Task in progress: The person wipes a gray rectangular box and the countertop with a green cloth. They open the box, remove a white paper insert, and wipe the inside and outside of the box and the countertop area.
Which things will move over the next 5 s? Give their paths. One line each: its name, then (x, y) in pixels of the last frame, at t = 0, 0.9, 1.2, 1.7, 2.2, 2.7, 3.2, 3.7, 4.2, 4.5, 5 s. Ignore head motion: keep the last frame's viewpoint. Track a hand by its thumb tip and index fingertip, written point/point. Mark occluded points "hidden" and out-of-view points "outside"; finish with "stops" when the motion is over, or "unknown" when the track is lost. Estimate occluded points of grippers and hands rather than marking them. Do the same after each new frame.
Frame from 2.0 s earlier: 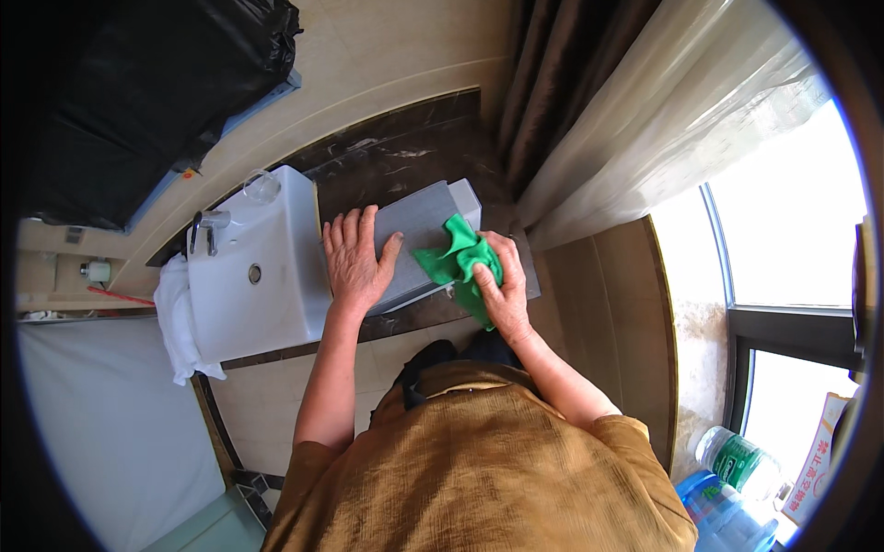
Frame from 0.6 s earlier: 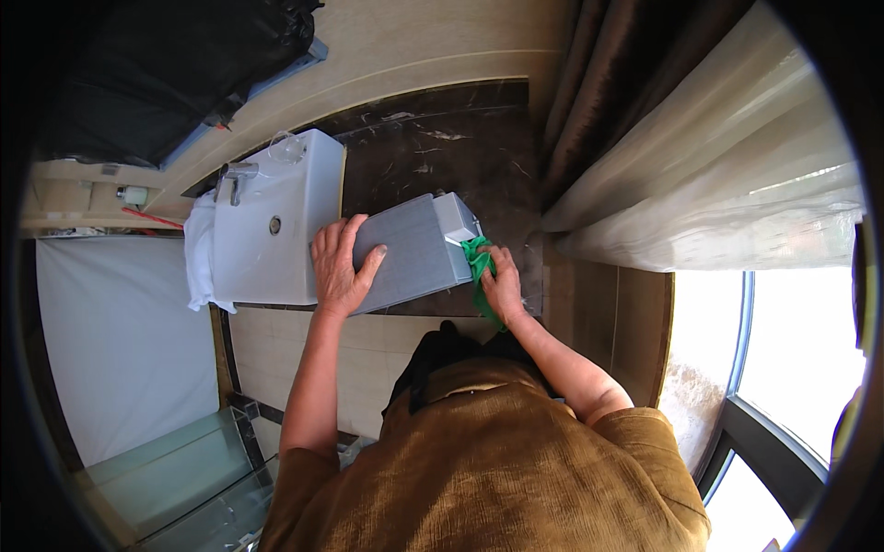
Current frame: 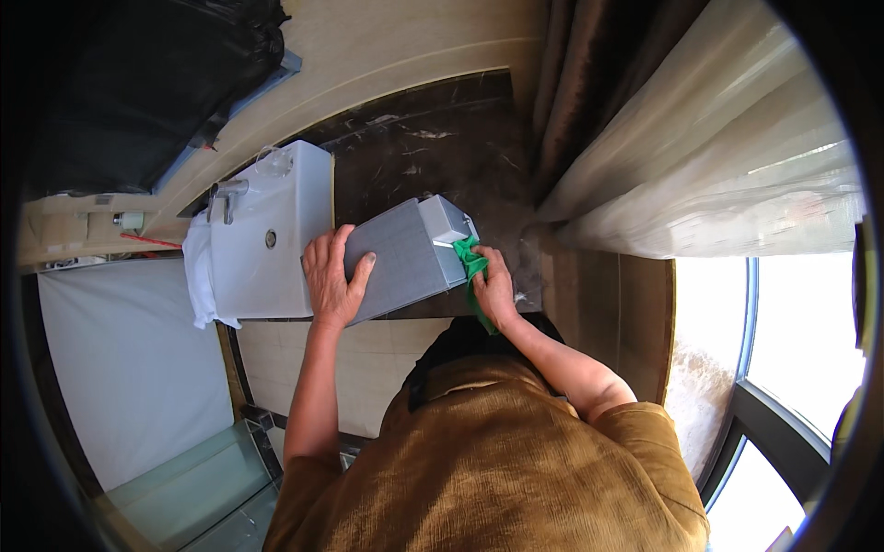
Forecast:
gray rectangular box: (401, 258) (389, 264) (391, 263) (386, 263) (380, 270) (380, 267) (382, 268) (390, 268) (387, 298) stops
green cloth: (472, 269) (457, 273) (468, 271) (492, 278) (473, 248) (474, 252) (473, 254) (487, 275) stops
left hand: (370, 257)/(350, 227) (433, 253)/(395, 205) (435, 252)/(395, 205) (443, 258)/(392, 204) (454, 274)/(415, 209) (453, 273)/(414, 210) (458, 262)/(413, 207) (454, 253)/(417, 213) (459, 306)/(421, 263) (466, 315)/(424, 273) (468, 310)/(435, 263)
right hand: (475, 269)/(473, 249) (458, 276)/(458, 252) (474, 278)/(470, 254) (494, 248)/(493, 240) (471, 243)/(477, 226) (470, 240)/(475, 224) (474, 260)/(476, 239) (487, 262)/(490, 250) (485, 251)/(487, 238) (488, 244)/(489, 231) (481, 250)/(479, 237)

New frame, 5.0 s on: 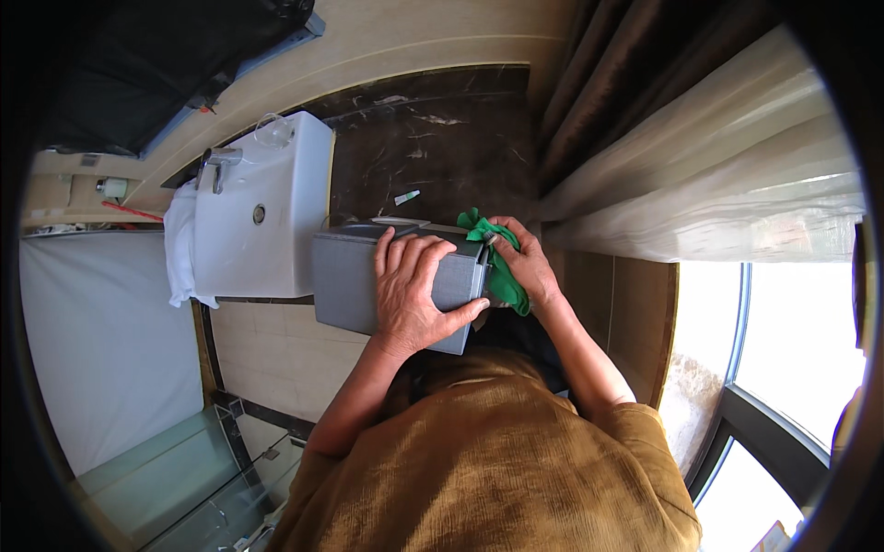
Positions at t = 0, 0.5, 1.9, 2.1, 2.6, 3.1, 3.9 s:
gray rectangular box: (398, 283) (398, 287) (383, 285) stops
green cloth: (496, 261) (493, 259) (461, 229) (487, 230) (470, 207) (493, 262) (493, 250)
toothbrush: hidden hidden (493, 240) (534, 241) (464, 184) (453, 164) (453, 164)
left hand: (479, 298)/(451, 246) (472, 305)/(445, 260) (466, 306)/(422, 275) (467, 306)/(423, 277) (469, 301)/(423, 273) stops
right hand: (488, 240)/(486, 226) (485, 261)/(487, 235) (473, 242)/(479, 234) (503, 237)/(511, 232) (457, 193)/(465, 173) (474, 237)/(484, 222) (480, 225)/(485, 204)

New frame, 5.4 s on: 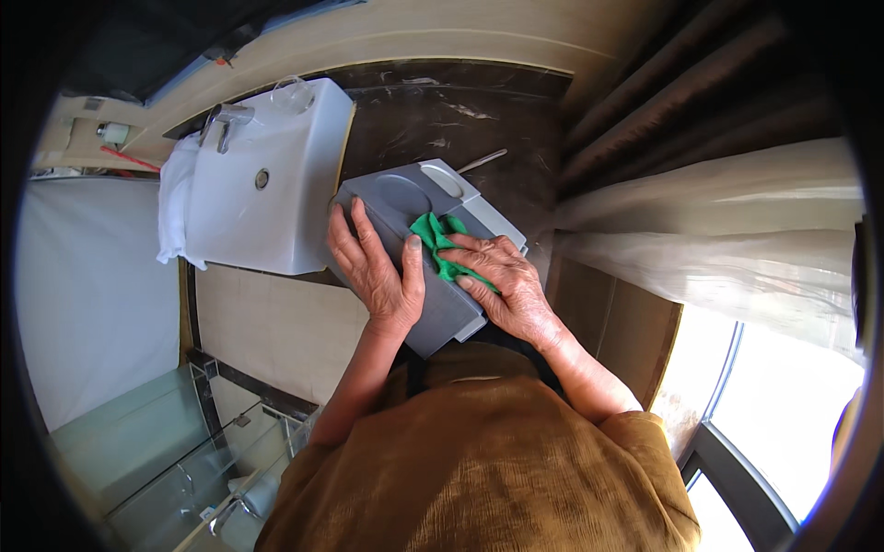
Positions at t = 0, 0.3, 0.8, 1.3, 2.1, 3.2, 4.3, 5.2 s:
gray rectangular box: (425, 251) (422, 254) (416, 262) (417, 262) (444, 240) (451, 240) (454, 243) (450, 235)
green cloth: (445, 246) (473, 215) (477, 215) (492, 222) (521, 219) (440, 266) (465, 230) (512, 244)
left hand: (425, 237)/(360, 199) (427, 240)/(358, 198) (388, 268)/(324, 244) (376, 277)/(328, 250) (399, 241)/(379, 223) (422, 277)/(382, 247) (416, 274)/(408, 243) (446, 297)/(440, 233)
right hand: (462, 280)/(449, 251) (483, 239)/(473, 219) (476, 234)/(476, 205) (483, 239)/(493, 207) (519, 244)/(515, 209) (458, 227)/(453, 209) (420, 245)/(454, 205) (506, 250)/(537, 233)

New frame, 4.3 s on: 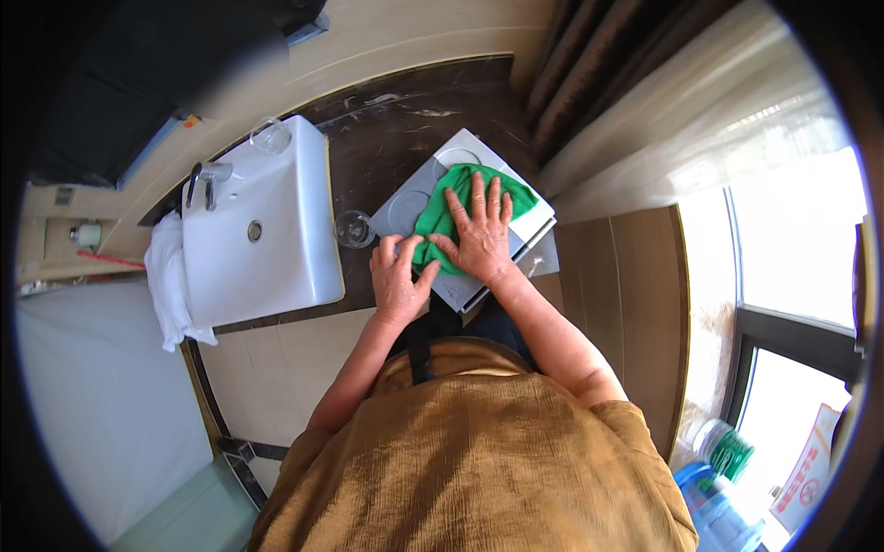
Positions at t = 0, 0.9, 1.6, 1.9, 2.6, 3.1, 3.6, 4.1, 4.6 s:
gray rectangular box: (463, 221) (454, 217) (452, 186) (451, 185) (462, 189) (476, 246) stops
green cloth: (467, 210) (511, 211) (507, 211) (507, 211) (501, 194) (433, 184) (424, 179) (447, 177) (441, 188)
left hand: (436, 265)/(419, 238) (469, 277)/(446, 218) (436, 246)/(448, 183) (438, 242)/(448, 181) (455, 228)/(451, 179) (414, 192)/(402, 169) (388, 172)/(381, 159) (395, 150)/(392, 139) (411, 160)/(415, 165)
right hand: (430, 237)/(449, 191) (507, 219)/(529, 194) (511, 212)/(536, 192) (512, 213)/(538, 194) (474, 205)/(491, 174) (410, 221)/(397, 190) (413, 209)/(398, 186) (444, 205)/(430, 183) (436, 216)/(422, 193)

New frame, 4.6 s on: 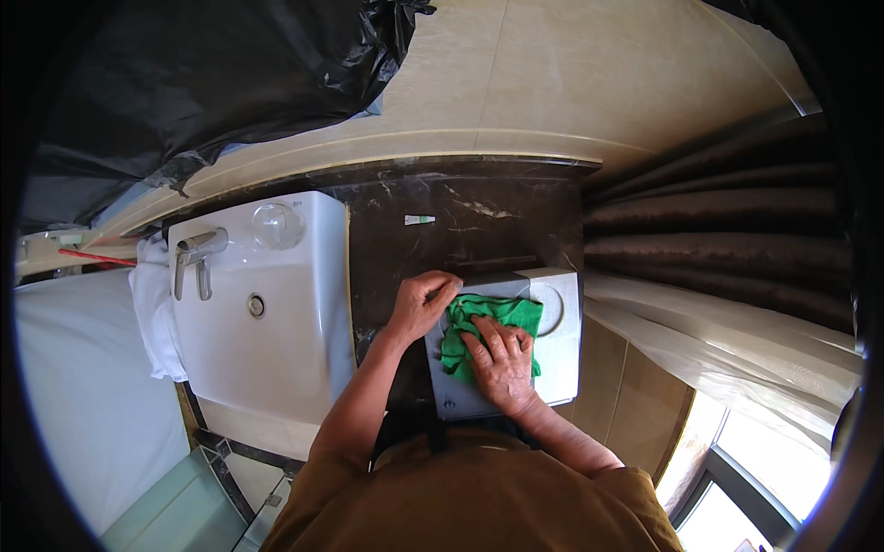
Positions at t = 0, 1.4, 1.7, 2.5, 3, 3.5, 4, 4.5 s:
green cloth: (488, 328) (479, 243) (482, 232) (459, 225) (381, 212) (443, 206) (523, 204) (544, 231)
toothbrush: hidden (453, 205) (455, 205) (410, 270) (405, 278) (426, 255) (395, 273) (364, 291)
left hand: (458, 284)/(460, 283) (429, 231)/(427, 227) (430, 228)/(427, 220) (423, 302)/(418, 297) (427, 307)/(421, 301) (444, 290)/(433, 272) (473, 275)/(467, 244) (516, 300)/(516, 263)
right hand: (476, 357)/(467, 334) (493, 266)/(490, 226) (488, 275)/(473, 240) (471, 271)/(448, 237) (392, 250)/(370, 221) (452, 241)/(435, 208) (521, 236)/(516, 199) (540, 279)/(536, 242)

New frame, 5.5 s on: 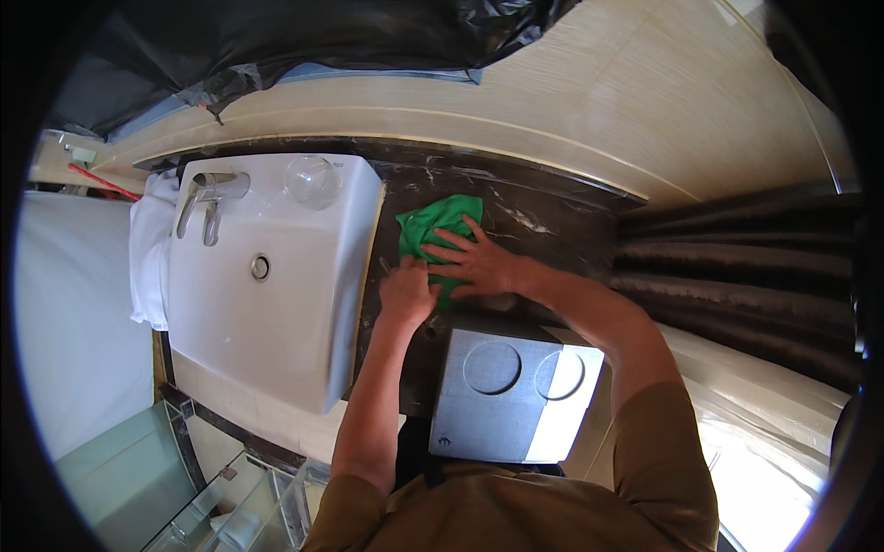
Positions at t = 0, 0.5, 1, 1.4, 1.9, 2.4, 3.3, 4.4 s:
green cloth: (437, 235) (400, 211) (405, 181) (461, 178) (540, 201) (581, 218) (560, 293) (525, 170)
left hand: (437, 289)/(421, 267) (417, 265)/(387, 233) (428, 223)/(397, 192) (478, 208)/(455, 175) (547, 240)/(536, 198) (581, 253)/(577, 215) (552, 310)/(559, 291) (486, 197)/(471, 169)
right hand: (455, 298)/(428, 269) (408, 251)/(393, 237) (432, 184)/(414, 176) (490, 191)/(450, 180) (561, 217)/(533, 199) (597, 241)/(588, 219) (569, 320)/(565, 298) (512, 195)/(515, 161)

